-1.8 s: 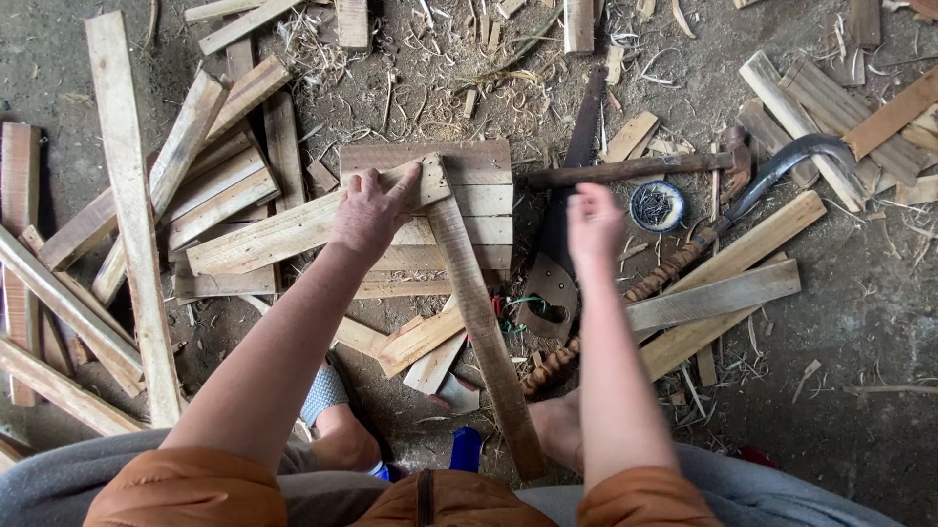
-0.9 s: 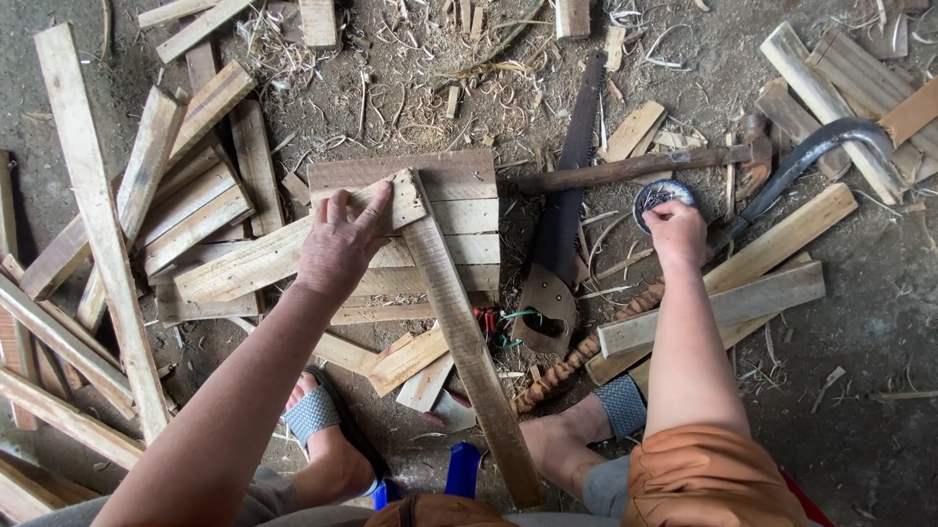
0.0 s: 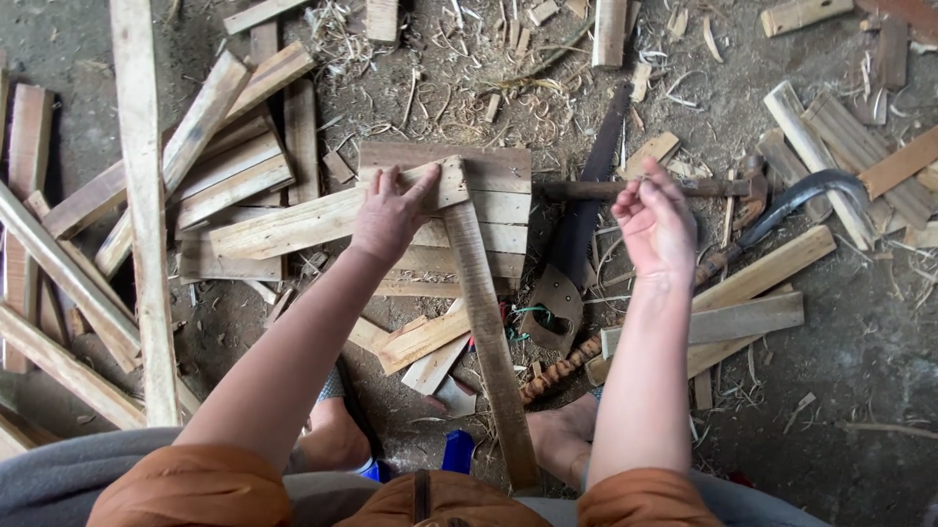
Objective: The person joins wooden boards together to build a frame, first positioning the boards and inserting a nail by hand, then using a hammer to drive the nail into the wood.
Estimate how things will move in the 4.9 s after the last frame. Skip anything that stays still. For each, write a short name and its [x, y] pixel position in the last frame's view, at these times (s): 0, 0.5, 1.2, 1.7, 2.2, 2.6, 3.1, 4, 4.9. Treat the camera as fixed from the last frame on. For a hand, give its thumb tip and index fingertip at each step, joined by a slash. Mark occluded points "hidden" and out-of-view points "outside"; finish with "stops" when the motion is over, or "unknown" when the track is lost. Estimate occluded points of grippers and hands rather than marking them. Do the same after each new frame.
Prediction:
small metal nail: [635, 180] [541, 196] [473, 168] [453, 161] [465, 180] [464, 182] stops
left hand: [426, 219]/[436, 168] [436, 208]/[436, 166] [444, 206]/[445, 163] [447, 204]/[444, 162] [444, 206]/[438, 157] [445, 210]/[441, 161] [442, 207]/[448, 157] [442, 207]/[444, 159] [446, 199]/[451, 161]
right hand: [644, 183]/[648, 161] [553, 200]/[551, 183] [473, 170]/[470, 171] [453, 162]/[454, 162] [473, 180]/[472, 180] [468, 183]/[469, 183] [466, 185]/[466, 183] stops

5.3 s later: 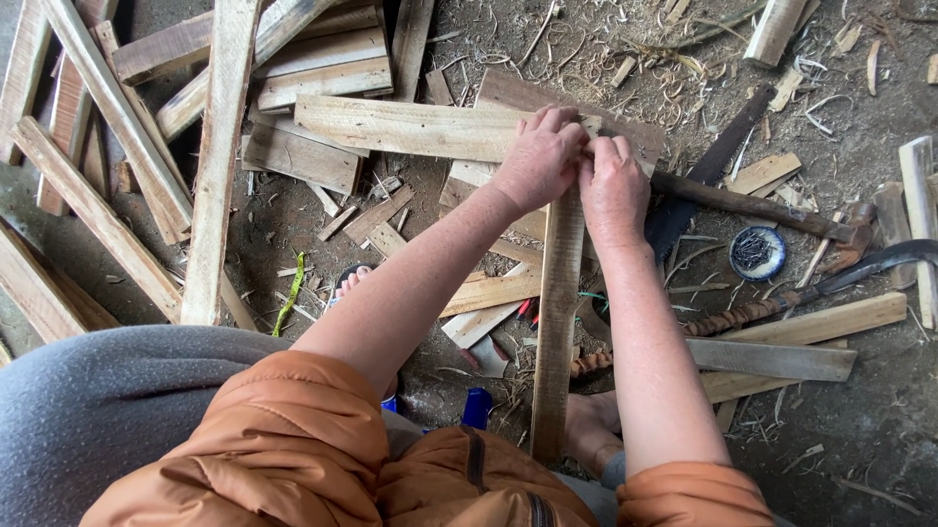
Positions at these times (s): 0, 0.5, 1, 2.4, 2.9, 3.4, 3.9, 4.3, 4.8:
wide pale wooden board: [447, 132] [448, 131] [448, 131] [436, 148] [428, 151] [432, 157] [437, 147] [435, 140] [441, 137]
small metal nail: [586, 151] [587, 151] [590, 149] [519, 100] [515, 104] [515, 109] [524, 102] stops
left hand: [576, 164]/[582, 140] [582, 161]/[577, 147] [587, 159]/[584, 146] [517, 101]/[511, 103] [516, 107]/[507, 104] [516, 114]/[505, 109] [523, 105]/[514, 102] stops
right hand: [584, 162]/[588, 155] [588, 159]/[594, 153] [592, 156]/[594, 145] [586, 169]/[598, 110] [583, 174]/[591, 117] [583, 176]/[593, 111] [586, 179]/[599, 114] stops

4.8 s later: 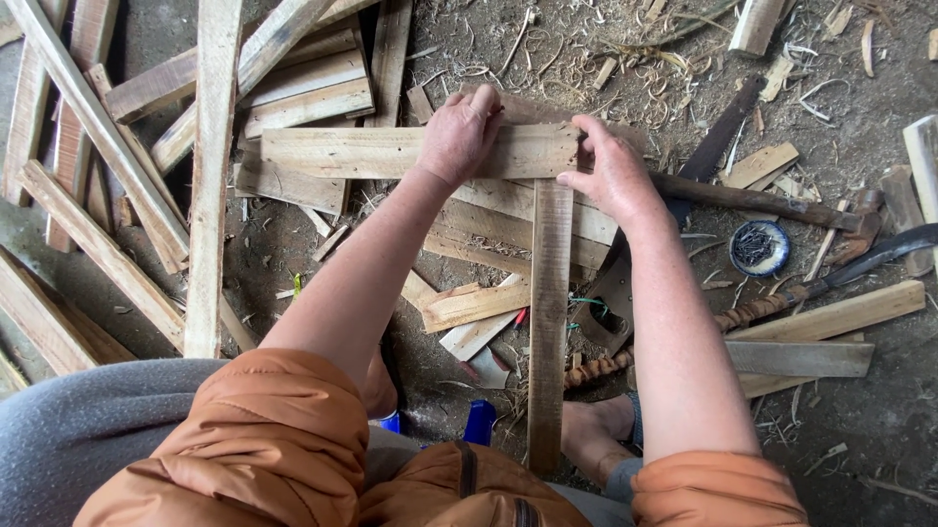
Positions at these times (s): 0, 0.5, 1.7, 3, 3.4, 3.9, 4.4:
wide pale wooden board: [416, 152] [419, 152] [442, 149] [424, 152] [421, 154] [421, 154] [433, 152]
left hand: [503, 111]/[489, 111] [559, 168]/[554, 162] [276, 93]/[288, 108] [245, 139]/[229, 139] [183, 32]/[213, 57] [505, 320]/[482, 310] [342, 246]/[332, 263]

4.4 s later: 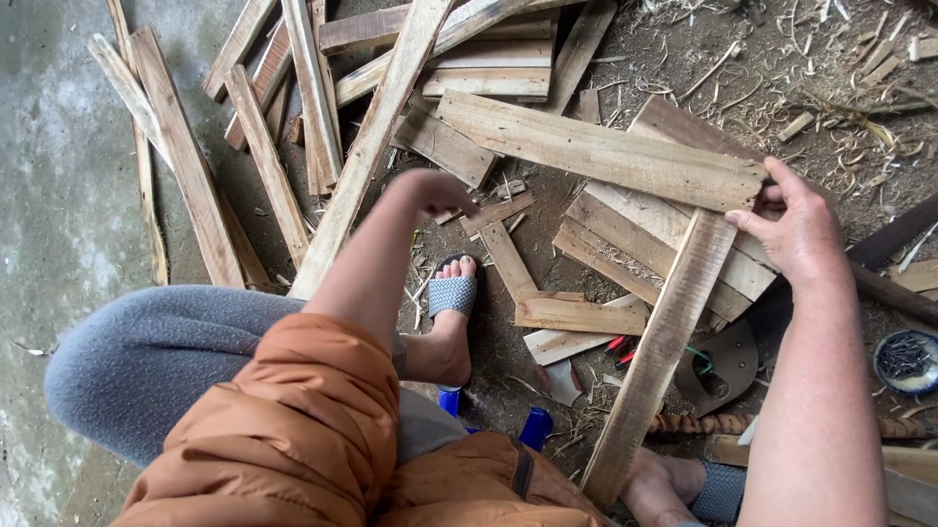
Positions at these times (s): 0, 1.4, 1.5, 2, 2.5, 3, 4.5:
long pale wooden slat: [309, 73] [309, 56] [309, 51] [305, 13] [409, 70] [429, 103] [647, 139]
left hand: [478, 215]/[463, 227] [348, 153]/[315, 156] [350, 150]/[325, 161] [347, 110]/[331, 127] [431, 213]/[402, 218] [453, 245]/[421, 237] [570, 318]/[535, 278]

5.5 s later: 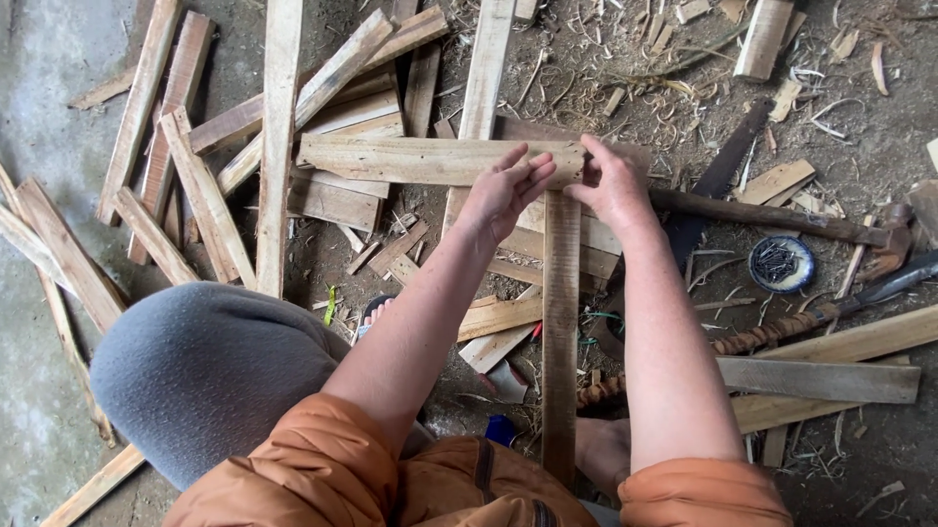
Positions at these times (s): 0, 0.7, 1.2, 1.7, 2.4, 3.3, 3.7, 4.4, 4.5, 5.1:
small metal nail: [535, 168] [552, 174] [561, 178] [563, 182] [571, 186] [568, 168] [569, 171] hidden hidden hidden
left hand: [527, 164]/[524, 144] [546, 174]/[557, 144] [560, 180]/[568, 155] [558, 187]/[569, 164] [569, 191]/[576, 169] [561, 175]/[575, 152] [562, 180]/[573, 153] [498, 139]/[504, 134] [484, 139]/[487, 135] [510, 143]/[512, 139]

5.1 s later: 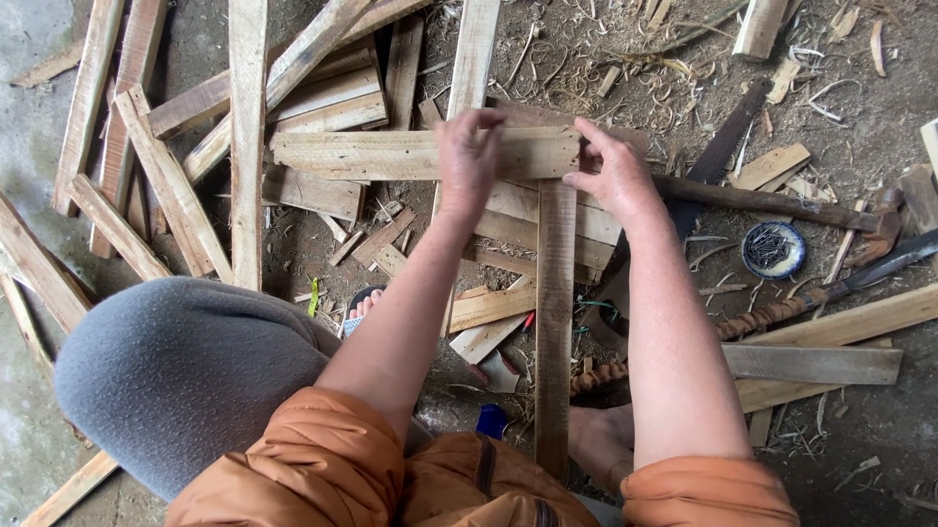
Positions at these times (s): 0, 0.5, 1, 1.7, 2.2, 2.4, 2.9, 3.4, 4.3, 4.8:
left hand: [503, 127]/[505, 123] [556, 162]/[558, 156] [559, 165]/[560, 158] [561, 167]/[561, 160] [563, 166]/[562, 161] [561, 167]/[562, 161] [564, 166]/[562, 162] [563, 170]/[560, 164] stops
right hand: [569, 188]/[575, 126] [567, 186]/[574, 124] [568, 184]/[574, 122] [569, 183]/[574, 122] [569, 183]/[574, 122] [568, 183]/[574, 122] [568, 184]/[575, 120] [603, 200]/[643, 140] [716, 205]/[729, 211] [757, 184]/[742, 205]

